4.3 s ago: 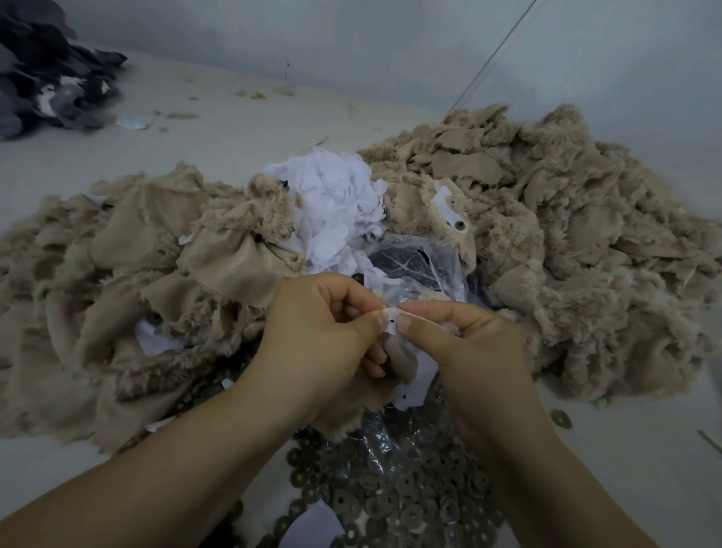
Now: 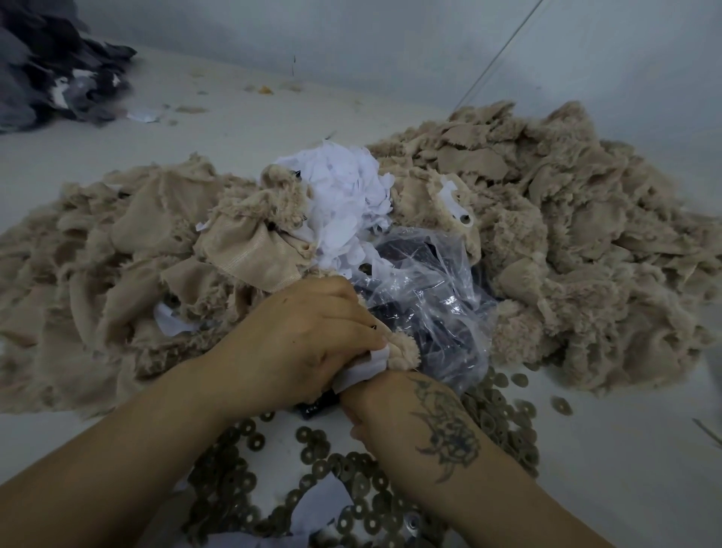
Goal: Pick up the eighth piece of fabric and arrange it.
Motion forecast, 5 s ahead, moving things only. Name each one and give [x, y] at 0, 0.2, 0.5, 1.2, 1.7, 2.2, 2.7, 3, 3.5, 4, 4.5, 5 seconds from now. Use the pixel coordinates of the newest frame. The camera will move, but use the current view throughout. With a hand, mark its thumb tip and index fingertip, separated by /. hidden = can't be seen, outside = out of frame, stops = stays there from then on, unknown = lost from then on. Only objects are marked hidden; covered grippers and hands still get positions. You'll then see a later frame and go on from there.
beige plush fabric piece: hidden [403, 340] [399, 358] [349, 390] [348, 388] [349, 399] [359, 405] [352, 366] [373, 343] [395, 333] [382, 291] [379, 282]
white fabric strip: hidden [384, 351] [379, 383] [402, 367] [401, 372] [395, 364] [393, 362] [399, 318] [435, 294] [467, 287] [448, 288] [428, 288]
metal washer: hidden hidden hidden [370, 355] [371, 354] [373, 335] [375, 318] [376, 308] [386, 294] hidden hidden hidden

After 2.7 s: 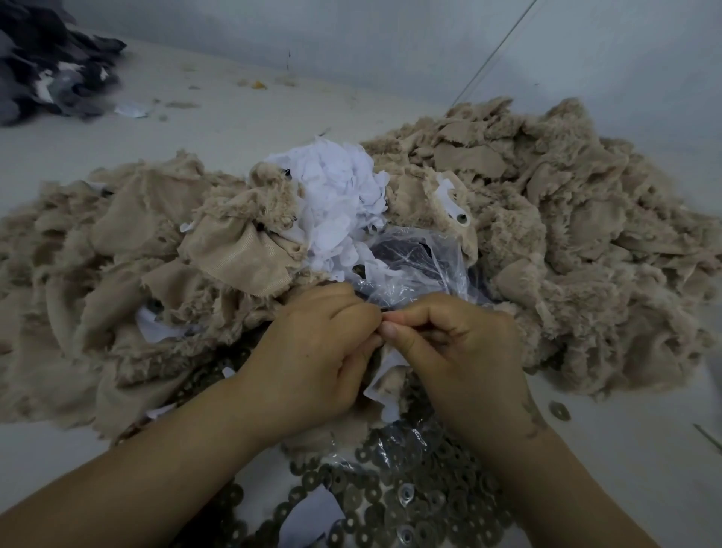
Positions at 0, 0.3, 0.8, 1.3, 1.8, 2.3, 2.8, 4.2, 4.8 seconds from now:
beige plush fabric piece: [350, 416] [342, 376] [365, 350] [389, 340] [375, 295] [371, 286] [383, 290] [397, 366] [392, 384]
white fabric strip: [386, 371] [392, 324] [431, 298] [464, 291] [444, 291] [423, 292] [415, 300] [400, 284] [404, 298]
metal washer: [367, 324] [368, 314] [379, 298] hidden hidden hidden hidden hidden hidden
left hand: [376, 317]/[362, 333] [373, 278]/[368, 287] [374, 261]/[374, 263] [360, 287]/[350, 300] [429, 337]/[425, 345] [414, 313]/[413, 328] [396, 310]/[396, 322] [384, 293]/[379, 286] [400, 321]/[395, 316]
right hand: [384, 322]/[380, 317] [409, 282]/[419, 294] [388, 310]/[383, 318] [419, 293]/[394, 293] [408, 297]/[378, 300] [396, 308]/[363, 322] [382, 322]/[377, 325] [409, 288]/[365, 305] [385, 304]/[389, 337]

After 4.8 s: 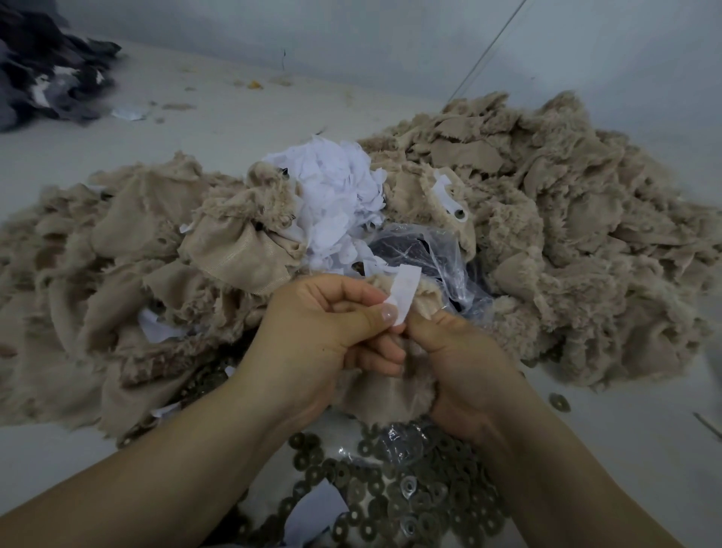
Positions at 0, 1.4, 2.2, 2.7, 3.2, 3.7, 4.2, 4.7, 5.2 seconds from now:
beige plush fabric piece: [393, 379] [398, 354] [333, 293] [331, 315] [337, 322] [389, 336] [399, 345] [404, 342] [393, 359]
white fabric strip: [403, 293] [386, 279] hidden hidden hidden [384, 281] [398, 290] [397, 291] [413, 291]
left hand: [399, 316]/[394, 311] [402, 407]/[369, 297] [307, 277]/[301, 268] [309, 287]/[310, 278] [310, 296]/[324, 283] [382, 341]/[375, 321] [373, 335]/[376, 316] [377, 326]/[376, 312] [369, 344]/[379, 330]
right hand: [384, 300]/[388, 332] [404, 289]/[351, 304] [403, 309]/[391, 318] [374, 346]/[367, 327] [399, 326]/[389, 310] [386, 342]/[371, 342] [404, 347]/[423, 368] [404, 311]/[394, 337] [399, 304]/[393, 325]

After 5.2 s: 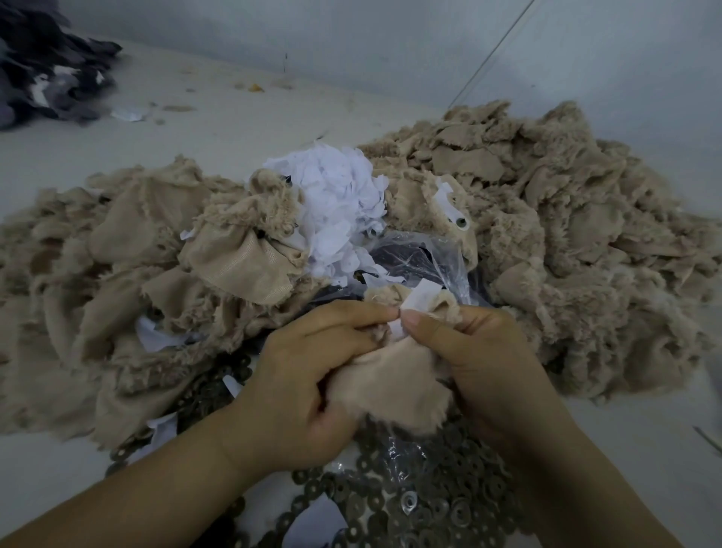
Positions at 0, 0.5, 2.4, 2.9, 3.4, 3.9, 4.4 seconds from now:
beige plush fabric piece: [395, 373] [398, 379] [374, 370] [381, 359] [360, 395] [396, 399] [391, 394]
white fabric strip: [416, 303] [411, 301] [374, 315] [377, 309] [379, 311] hidden hidden
left hand: [371, 357]/[381, 342] [400, 324]/[382, 324] [346, 316]/[358, 313] [346, 316]/[358, 311] [355, 325]/[368, 320] [384, 345]/[392, 342] [386, 336]/[379, 332]
right hand: [402, 317]/[395, 337] [395, 314]/[403, 343] [324, 484]/[339, 475] unknown

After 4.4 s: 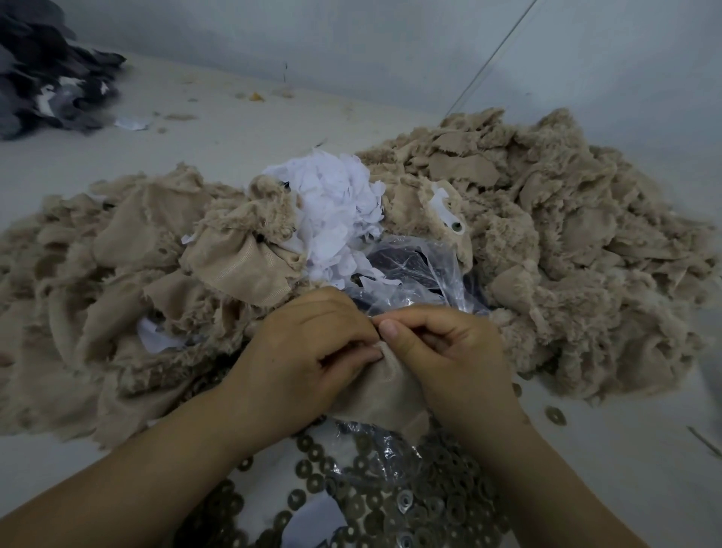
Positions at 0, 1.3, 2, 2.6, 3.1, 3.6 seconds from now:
left hand: [381, 337]/[375, 333] [383, 335]/[375, 326] [380, 327]/[375, 320] [388, 320]/[379, 317] [393, 317]/[380, 319] [389, 322]/[375, 320]
right hand: [382, 323]/[374, 316] [382, 329]/[375, 316] [386, 333]/[388, 314] stops

